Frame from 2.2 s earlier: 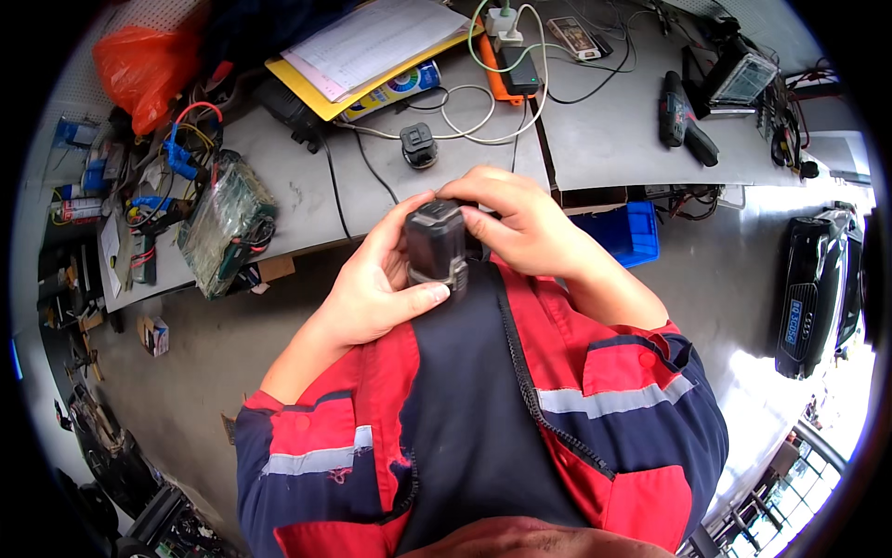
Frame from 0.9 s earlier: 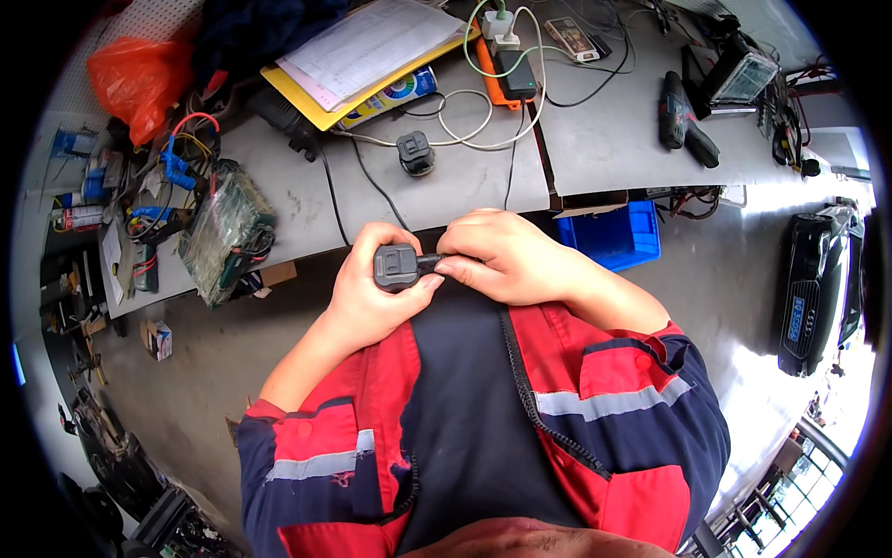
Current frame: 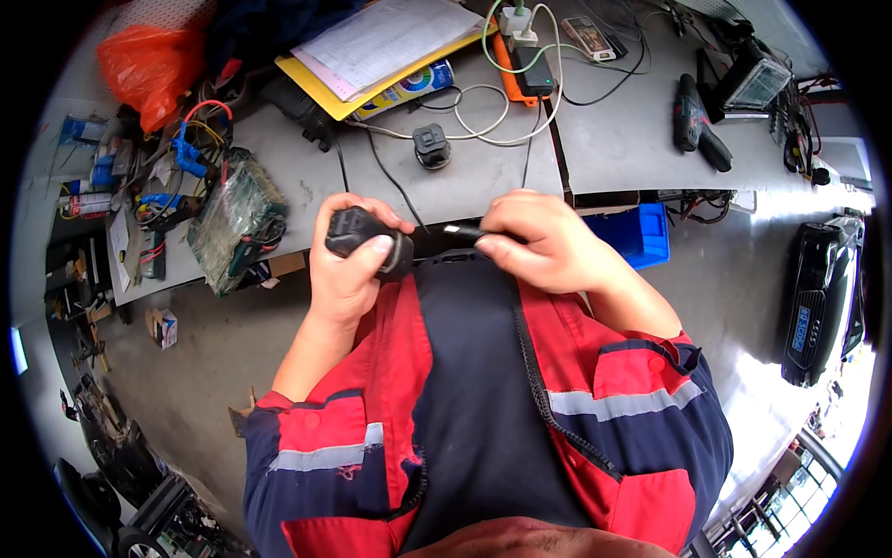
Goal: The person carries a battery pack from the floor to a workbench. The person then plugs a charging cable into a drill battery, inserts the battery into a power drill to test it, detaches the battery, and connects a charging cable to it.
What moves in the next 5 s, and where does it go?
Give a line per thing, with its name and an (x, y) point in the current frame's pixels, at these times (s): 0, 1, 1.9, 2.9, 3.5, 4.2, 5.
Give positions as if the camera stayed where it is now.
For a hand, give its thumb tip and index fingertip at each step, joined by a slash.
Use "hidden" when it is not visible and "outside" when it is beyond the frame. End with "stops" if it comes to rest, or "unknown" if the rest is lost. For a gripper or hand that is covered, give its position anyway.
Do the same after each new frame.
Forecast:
black drill battery pack: (367, 240) (405, 265) (439, 234) (430, 266) (429, 296) (437, 292) (466, 259)
blue and black cordless drill: (694, 123) (694, 123) (738, 124) (524, 129) (542, 167) (540, 222) (550, 142)
thin black charger cable with plug: (467, 232) (653, 152) (634, 124) (634, 124) (634, 124) (634, 124) hidden
left hand: (386, 244)/(368, 207) (402, 278)/(409, 228) (420, 225)/(451, 190) (351, 193)/(435, 151) (373, 207)/(433, 179) (414, 226)/(463, 222) (504, 284)/(502, 217)
right hand: (483, 248)/(490, 239) (697, 41)/(695, 43) (701, 132)/(704, 110) (491, 160)/(465, 135) (506, 235)/(468, 149) (490, 299)/(465, 263) (558, 184)/(513, 117)

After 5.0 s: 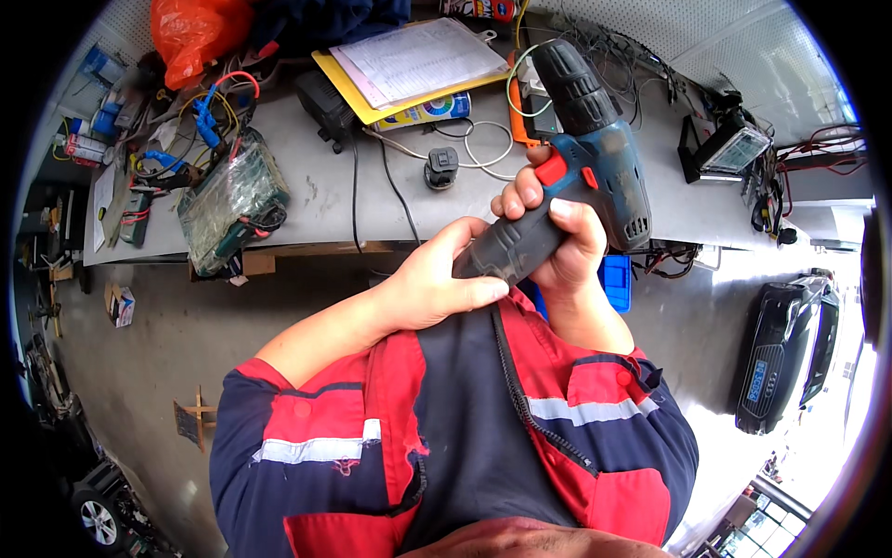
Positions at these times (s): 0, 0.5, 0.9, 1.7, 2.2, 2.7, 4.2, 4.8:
black drill battery pack: (470, 268) (493, 263) (315, 173) (317, 190) stops
black drill battery pack with taped base: (442, 167) (442, 167) (442, 167) (442, 167) (441, 171) (483, 262) (444, 295) (439, 309)
blue and black cordless drill: (581, 167) (634, 161) (618, 152) (620, 182) (635, 196) (635, 169) (599, 205) (588, 221)
left hand: (502, 292)/(500, 238) (481, 288)/(478, 263) (336, 187)/(310, 169) (357, 218)/(309, 187) (449, 196)/(438, 163) (478, 298)/(504, 239) (406, 295)/(466, 197) (442, 316)/(457, 243)
right hand: (562, 209)/(530, 151) (623, 180)/(600, 132) (572, 159)/(575, 117) (567, 194)/(578, 144) (573, 211)/(588, 151) (616, 190)/(589, 122) (553, 267)/(540, 193) (539, 302)/(517, 235)

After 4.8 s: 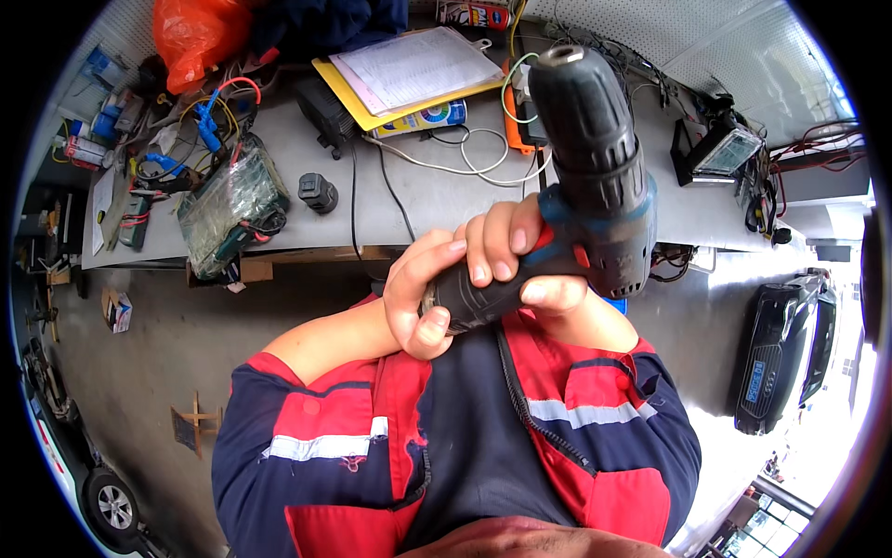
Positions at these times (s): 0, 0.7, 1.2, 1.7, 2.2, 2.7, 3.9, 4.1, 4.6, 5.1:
black drill battery pack with taped base: (440, 303) (466, 280) (469, 279) (473, 276) (488, 272) (485, 330) (480, 334) (475, 339) (471, 343) (471, 351)
blue and black cordless drill: (583, 216) (554, 153) (561, 157) (563, 170) (567, 181) (494, 240) (485, 252) (478, 261) (470, 261) (467, 264)
left hand: (442, 313)/(457, 241) (493, 297)/(465, 222) (490, 301)/(473, 223) (489, 300)/(475, 224) (481, 277)/(463, 191) (428, 252)/(422, 185) (403, 282)/(413, 208) (388, 277)/(389, 216) (358, 240)/(382, 201) (368, 240)/(368, 227)
right hand: (537, 295)/(515, 231) (560, 175)/(502, 167) (549, 212)/(507, 120) (539, 224)/(509, 137) (540, 238)/(513, 147) (477, 302)/(440, 262) (464, 314)/(433, 287) (461, 323)/(430, 295) (451, 318)/(423, 293) (444, 327)/(427, 304)

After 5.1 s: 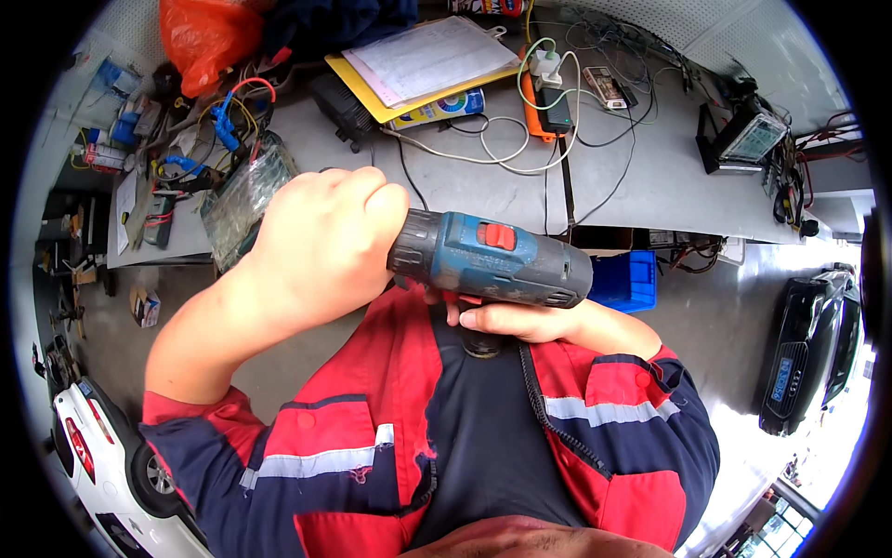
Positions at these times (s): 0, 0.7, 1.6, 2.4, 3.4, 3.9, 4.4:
black drill battery pack with taped base: (482, 345) (478, 340) hidden hidden hidden (477, 311) (492, 258)
blue and black cordless drill: (484, 255) (487, 253) (462, 294) (477, 302) (493, 261) (489, 245) (604, 168)
left hand: (381, 231)/(380, 218) (406, 230)/(407, 208) (405, 262)/(417, 238) (403, 241)/(399, 204) (398, 220)/(400, 204) (396, 212)/(416, 179) (503, 270)/(513, 239)
right hand: (461, 319)/(445, 296) (460, 314)/(436, 285) (460, 332)/(430, 264) (458, 322)/(424, 270) (467, 308)/(441, 267) (467, 293)/(448, 273) (572, 203)/(563, 135)

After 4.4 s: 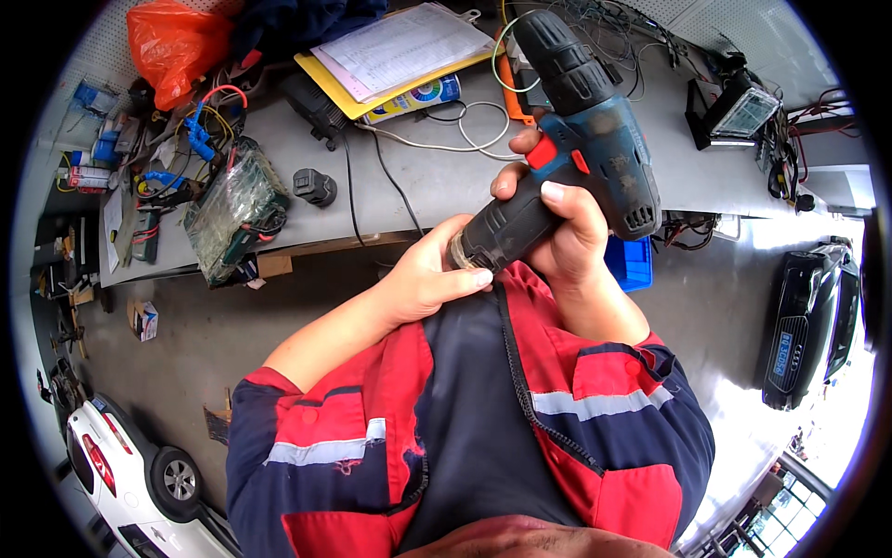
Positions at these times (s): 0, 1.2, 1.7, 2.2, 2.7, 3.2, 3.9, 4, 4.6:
black drill battery pack with taped base: (470, 252) (445, 211) (442, 189) stops
blue and black cordless drill: (583, 151) (657, 159) (654, 156) (659, 146) (666, 151) stops
black multi-head USB cable: (597, 118) (597, 118) (597, 118) (597, 118) (597, 118) (582, 125) (596, 130) (600, 125) (535, 164)
left hand: (482, 264)/(494, 229) (465, 240)/(450, 200) (460, 208)/(440, 176) (457, 199)/(446, 173) (447, 202)/(447, 172) (443, 213)/(446, 180) (484, 234)/(496, 214) (482, 236)/(496, 211) (345, 239)/(432, 208)
right hand: (549, 191)/(537, 118) (672, 182)/(676, 152) (670, 181)/(671, 152) (670, 146)/(678, 128) (519, 167)/(517, 152) (585, 132)/(584, 122) (593, 149)/(594, 141) (594, 144)/(596, 135) (574, 132)/(574, 121)

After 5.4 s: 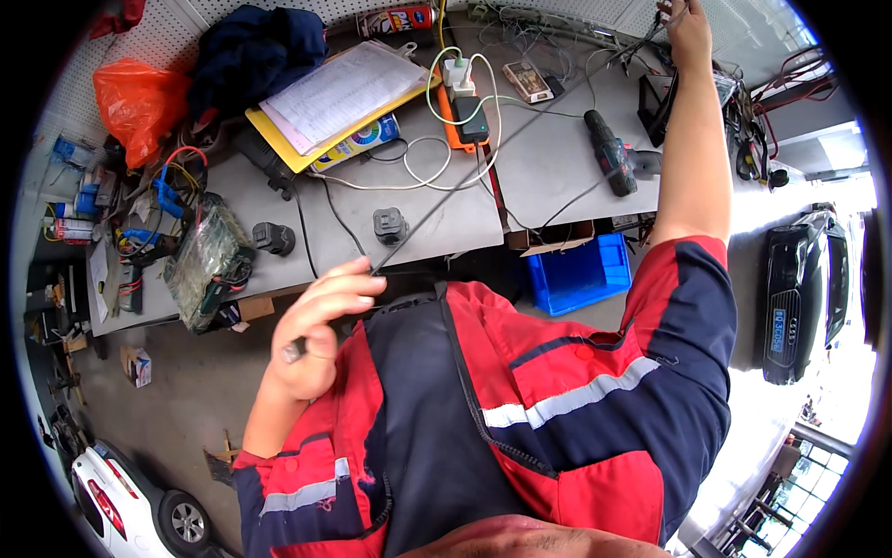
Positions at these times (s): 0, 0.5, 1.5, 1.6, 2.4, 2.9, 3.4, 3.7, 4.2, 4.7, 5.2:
black multi-head USB cable: (495, 153) (321, 143) (363, 265) (359, 263) (395, 291) (417, 284) (432, 218) (434, 212) (423, 213) (426, 216) (435, 237)
left hand: (312, 332)/(360, 302) (81, 380)/(97, 377) (375, 279)/(385, 248) (381, 282)/(390, 256) (404, 306)/(403, 292) (415, 309)/(410, 298) (387, 236)/(378, 202) (372, 232)/(367, 198) (382, 240)/(379, 204) (387, 240)/(377, 201) (376, 251)/(390, 233)
right hand: outside (644, 17)/(648, 31) (446, 325)/(419, 321) (455, 315)/(420, 319) (402, 308)/(383, 278) (418, 286)/(409, 262) (420, 232)/(421, 218) (412, 225)/(415, 210) (405, 227)/(407, 211) (412, 232)/(409, 202) (468, 130)/(472, 115)

